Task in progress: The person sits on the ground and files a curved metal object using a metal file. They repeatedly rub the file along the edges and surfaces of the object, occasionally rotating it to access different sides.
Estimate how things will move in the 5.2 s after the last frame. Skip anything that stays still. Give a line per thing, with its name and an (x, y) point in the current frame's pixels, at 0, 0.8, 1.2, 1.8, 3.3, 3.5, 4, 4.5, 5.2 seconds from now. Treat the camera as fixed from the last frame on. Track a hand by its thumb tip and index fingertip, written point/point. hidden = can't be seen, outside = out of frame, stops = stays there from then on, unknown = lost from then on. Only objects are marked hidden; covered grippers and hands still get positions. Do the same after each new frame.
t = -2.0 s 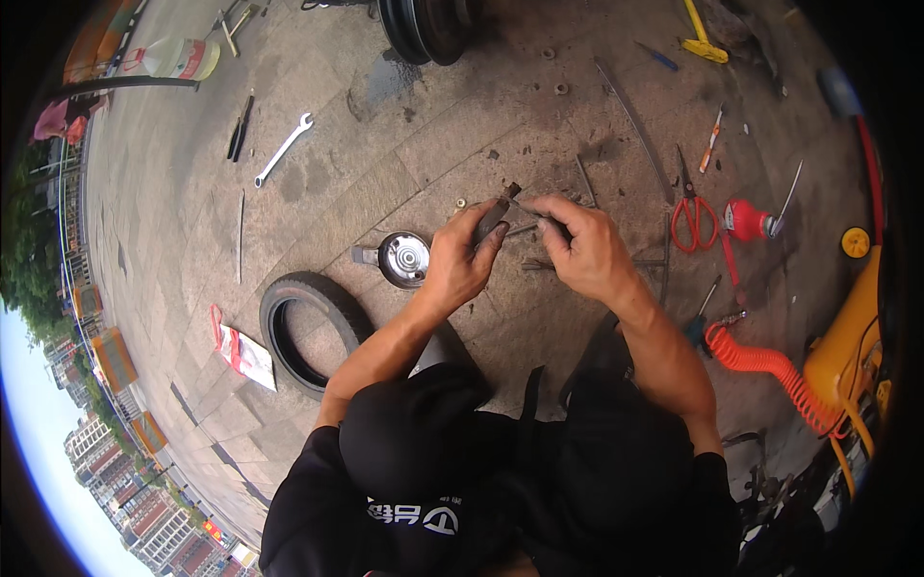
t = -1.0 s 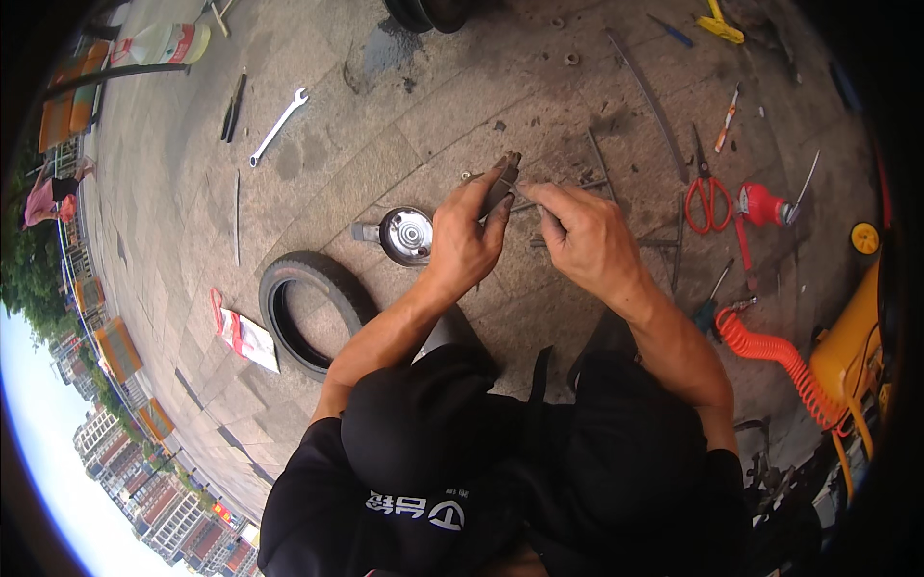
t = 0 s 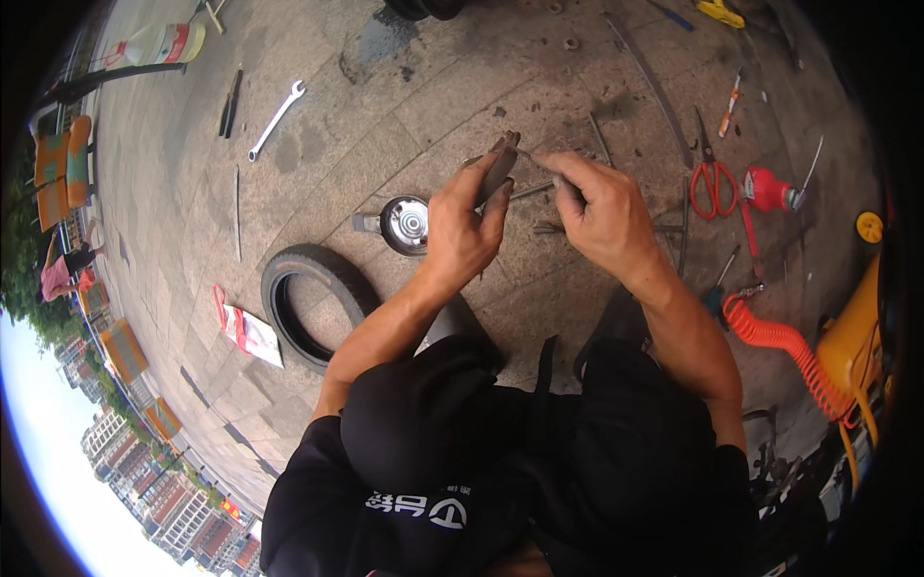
thin metal file: (546, 169) (537, 181) (535, 182) (534, 180) (515, 183) (539, 177) (540, 171) stops
right hand: (556, 184)/(541, 157) (548, 194)/(532, 164) (547, 197)/(531, 168) (549, 198)/(532, 170) (536, 198)/(516, 172) (544, 186)/(526, 161) (550, 180)/(532, 157) (546, 184)/(531, 158) (543, 183)/(532, 155)

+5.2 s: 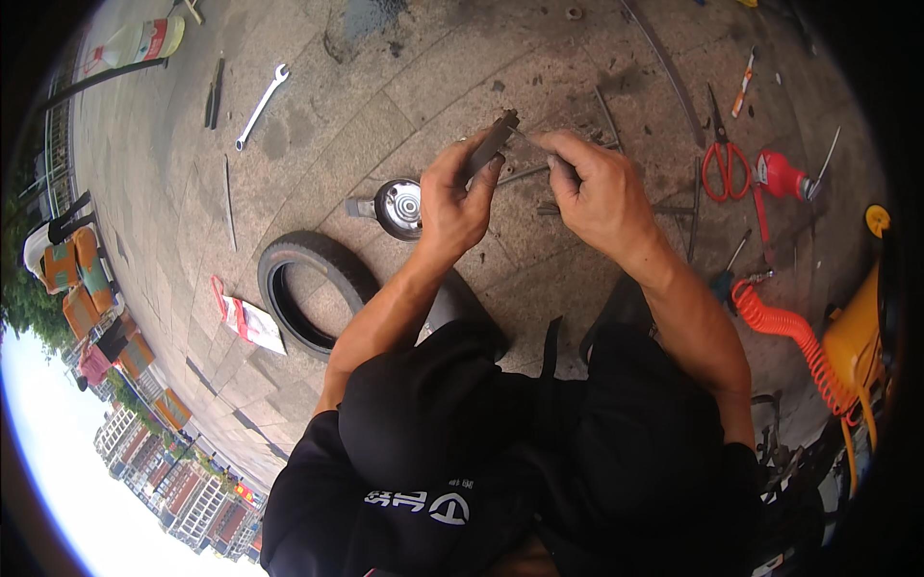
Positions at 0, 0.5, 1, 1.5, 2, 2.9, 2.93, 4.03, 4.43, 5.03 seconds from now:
thin metal file: (544, 150) (533, 159) (520, 165) (526, 150) (526, 157) (526, 153) (534, 148) (525, 160) (516, 165) (528, 154)
right hand: (548, 166)/(535, 136) (546, 170)/(530, 141) (541, 170)/(520, 143) (536, 170)/(517, 144) (543, 170)/(521, 142) (542, 165)/(521, 140) (543, 161)/(525, 136) (541, 166)/(524, 139) stops

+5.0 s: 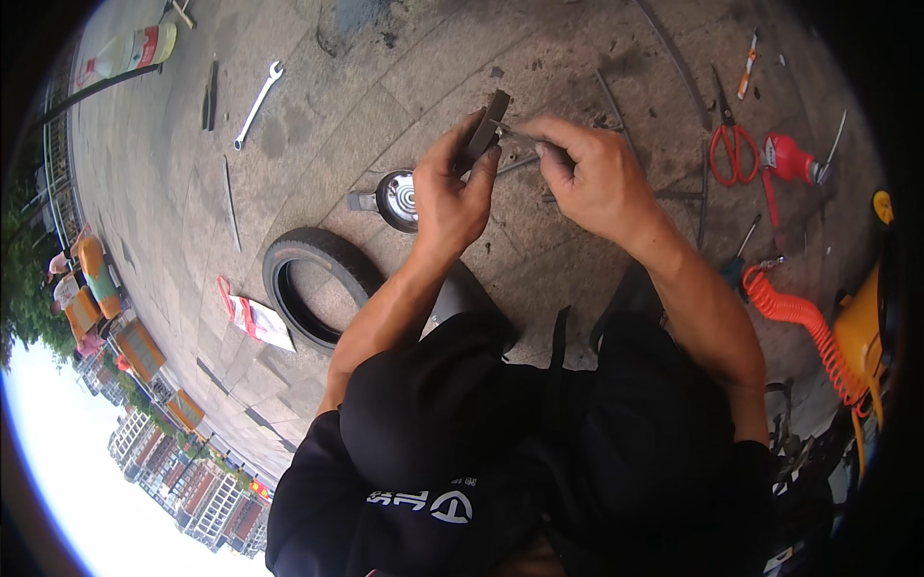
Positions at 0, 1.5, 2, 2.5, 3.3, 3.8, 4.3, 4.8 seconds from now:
thin metal file: (530, 140) (537, 130) (519, 151) (524, 142) (518, 146) (512, 153) (520, 142) (510, 155)

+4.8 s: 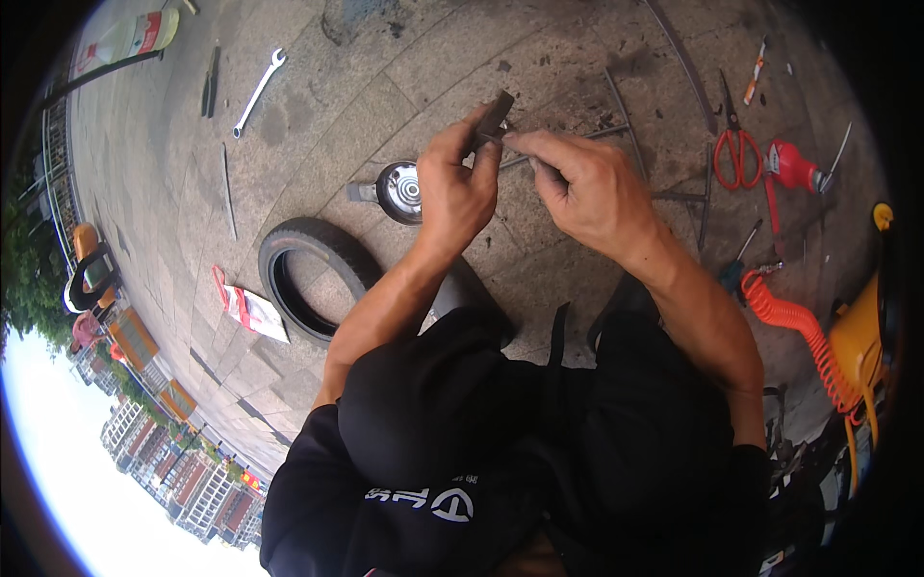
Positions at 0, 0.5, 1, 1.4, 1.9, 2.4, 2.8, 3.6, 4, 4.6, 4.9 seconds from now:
curved metal brake shoe ring: (489, 123) (490, 119) (494, 123) (494, 122) (479, 121) (483, 122) (510, 121) (514, 148) (517, 156) (507, 146) (502, 137)
thin metal file: (517, 149) (533, 141) (525, 144) (535, 145) (603, 125) (596, 119) (543, 140) (550, 168) (549, 173) (556, 167) (554, 145)
left hand: (493, 143)/(486, 110) (495, 136)/(490, 104) (496, 140)/(495, 108) (501, 138)/(497, 107) (451, 102)/(474, 102) (459, 106)/(477, 105) (517, 136)/(511, 106) (521, 166)/(521, 135) (522, 173)/(525, 142) (517, 169)/(517, 136) (509, 159)/(505, 127)
right hand: (538, 161)/(517, 132) (542, 157)/(521, 129) (544, 154)/(522, 127) (543, 158)/(521, 130) (592, 127)/(575, 99) (584, 125)/(565, 97) (560, 146)/(537, 120) (566, 172)/(541, 148) (565, 180)/(540, 159) (573, 168)/(549, 144) (569, 160)/(548, 134)

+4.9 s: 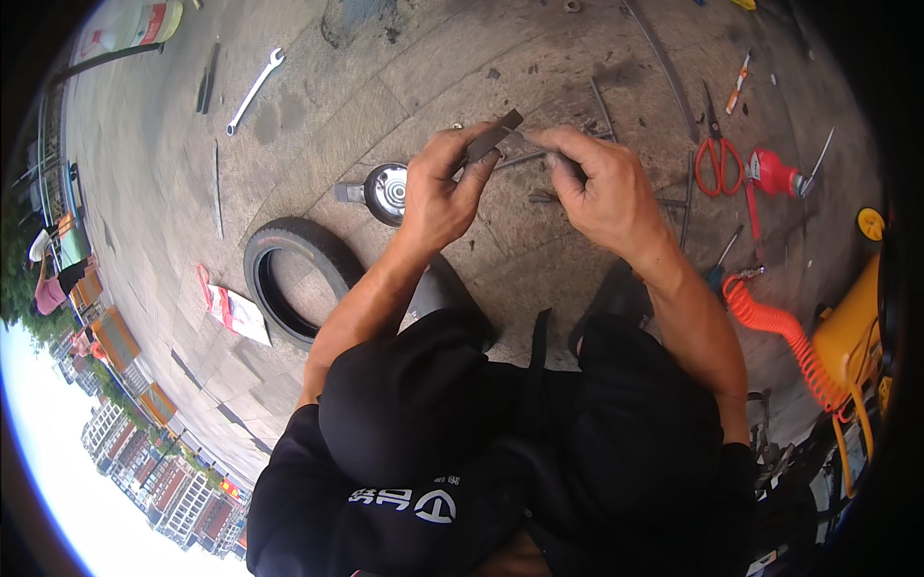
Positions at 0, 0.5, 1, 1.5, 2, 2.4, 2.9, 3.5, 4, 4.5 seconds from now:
curved metal brake shoe ring: (489, 138) (482, 137) (477, 131) (477, 132) (478, 133) (478, 127) (477, 134) (478, 130) (470, 132) (466, 131)
thin metal file: (539, 146) (547, 140) (525, 151) (531, 138) (530, 136) (532, 137) (525, 142) (526, 134) (515, 151) (514, 152)
left hand: (495, 161)/(492, 130) (483, 159)/(477, 129) (482, 156)/(470, 123) (481, 159)/(469, 125) (480, 157)/(468, 123) (482, 156)/(470, 120) (480, 160)/(468, 126) (480, 157)/(469, 124) (473, 159)/(461, 126) (468, 163)/(457, 129)
right hand: (552, 161)/(533, 135) (552, 161)/(532, 134) (536, 164)/(521, 139) (538, 162)/(524, 133) (528, 164)/(515, 137) (550, 153)/(530, 126) (536, 161)/(519, 132) (527, 162)/(512, 135) (539, 163)/(516, 135) (536, 162)/(518, 135)

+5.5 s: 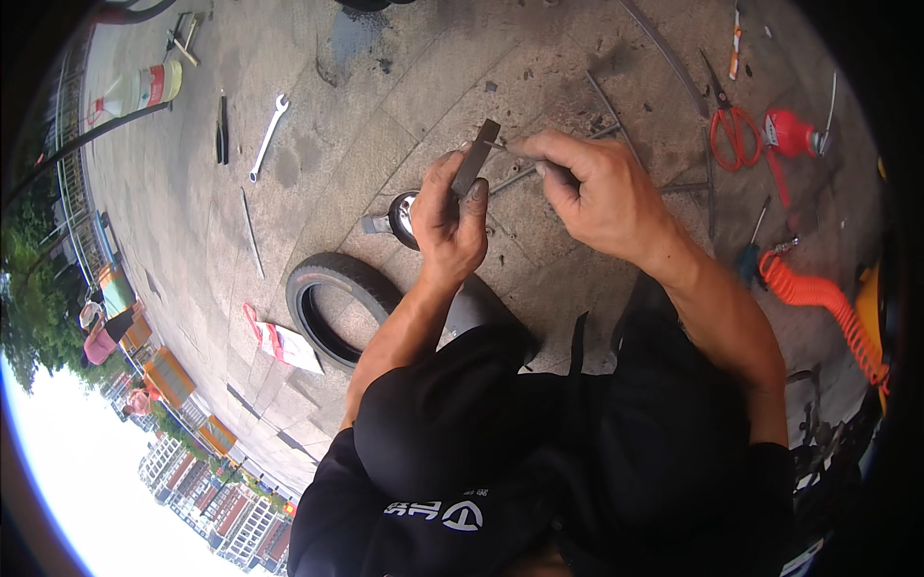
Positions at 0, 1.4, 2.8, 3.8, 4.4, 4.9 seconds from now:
curved metal brake shoe ring: (475, 159) (492, 165) (544, 181) (516, 164) (513, 167) (510, 168)
thin metal file: (524, 156) (587, 138) (605, 151) (574, 166) (558, 182) (550, 182)
left hand: (480, 182)/(461, 152) (446, 175)/(479, 142) (502, 214)/(534, 174) (526, 187)/(521, 146) (523, 191)/(517, 148) (519, 189)/(513, 142)
right hand: (538, 173)/(519, 153) (582, 159)/(574, 126) (596, 182)/(589, 147) (594, 186)/(559, 150) (595, 194)/(544, 165) (594, 197)/(539, 169)

